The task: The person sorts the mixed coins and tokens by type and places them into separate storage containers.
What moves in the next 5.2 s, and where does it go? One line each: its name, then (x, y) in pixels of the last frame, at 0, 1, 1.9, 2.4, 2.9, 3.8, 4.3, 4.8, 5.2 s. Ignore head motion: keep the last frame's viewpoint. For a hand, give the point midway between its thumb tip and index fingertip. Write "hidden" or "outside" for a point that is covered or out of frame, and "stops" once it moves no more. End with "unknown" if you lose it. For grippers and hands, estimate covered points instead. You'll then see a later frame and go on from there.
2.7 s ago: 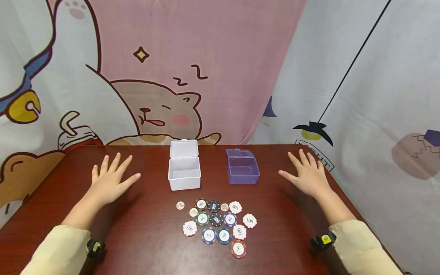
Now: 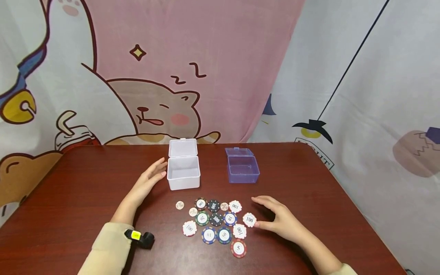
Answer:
white poker chip: (250, 220) (249, 220) (250, 217) (249, 210) (241, 204) (225, 193) (216, 184) (207, 173) (201, 166)
right hand: (258, 212) (252, 221) (252, 219) (251, 212) (243, 206) (228, 195) (218, 186) (209, 174) (203, 168)

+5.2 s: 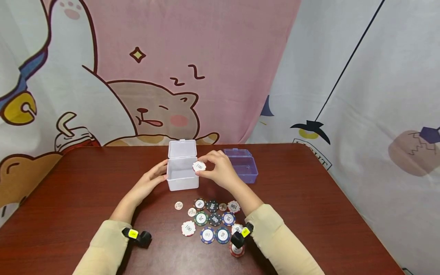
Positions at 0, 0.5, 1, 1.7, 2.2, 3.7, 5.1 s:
white poker chip: (199, 167) (193, 164) (188, 166) (188, 171) (189, 176) stops
right hand: (201, 168) (196, 165) (191, 166) (190, 166) (191, 165) (204, 198) (203, 206)

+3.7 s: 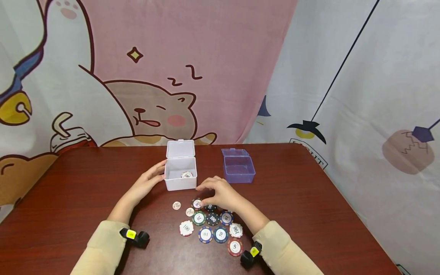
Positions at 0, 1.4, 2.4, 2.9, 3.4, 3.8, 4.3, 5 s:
brown poker chip: (197, 204) (197, 204) (198, 202) (198, 194) (195, 183) (193, 173) (190, 166) (186, 166)
right hand: (202, 198) (201, 206) (203, 204) (202, 196) (200, 185) (197, 175) (194, 168) (189, 168)

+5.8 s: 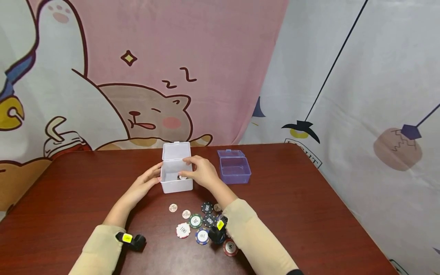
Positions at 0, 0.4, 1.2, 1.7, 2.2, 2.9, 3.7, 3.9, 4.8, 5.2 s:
green poker chip: (195, 221) (195, 221) (195, 221) (195, 221) (195, 221) (195, 221) (195, 220) (195, 219) (194, 201) (191, 190)
right hand: (185, 167) (188, 170) (191, 195) (195, 209) (197, 219) (198, 222) (199, 222) (199, 221) (197, 202) (195, 191)

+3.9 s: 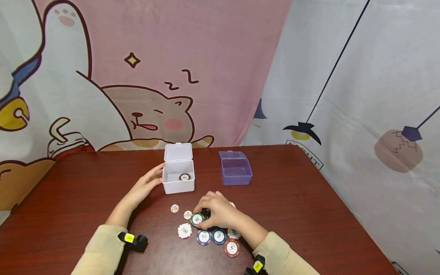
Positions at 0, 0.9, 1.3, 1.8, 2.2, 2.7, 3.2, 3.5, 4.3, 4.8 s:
green poker chip: (197, 219) (195, 201) (193, 191) (190, 178) (188, 170) (186, 167) (186, 168) (188, 178) stops
right hand: (200, 221) (199, 203) (196, 192) (193, 179) (191, 172) (189, 168) (190, 169) (189, 169) (188, 176) (192, 190)

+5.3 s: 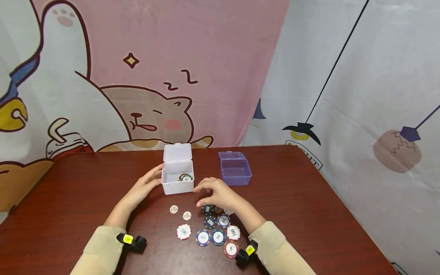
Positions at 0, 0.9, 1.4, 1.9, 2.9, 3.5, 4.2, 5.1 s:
black poker chip: (208, 209) (208, 209) (207, 209) (207, 209) (203, 198) (197, 185) (190, 172) (185, 169)
right hand: (199, 199) (210, 208) (211, 211) (211, 211) (207, 199) (201, 187) (194, 174) (187, 169)

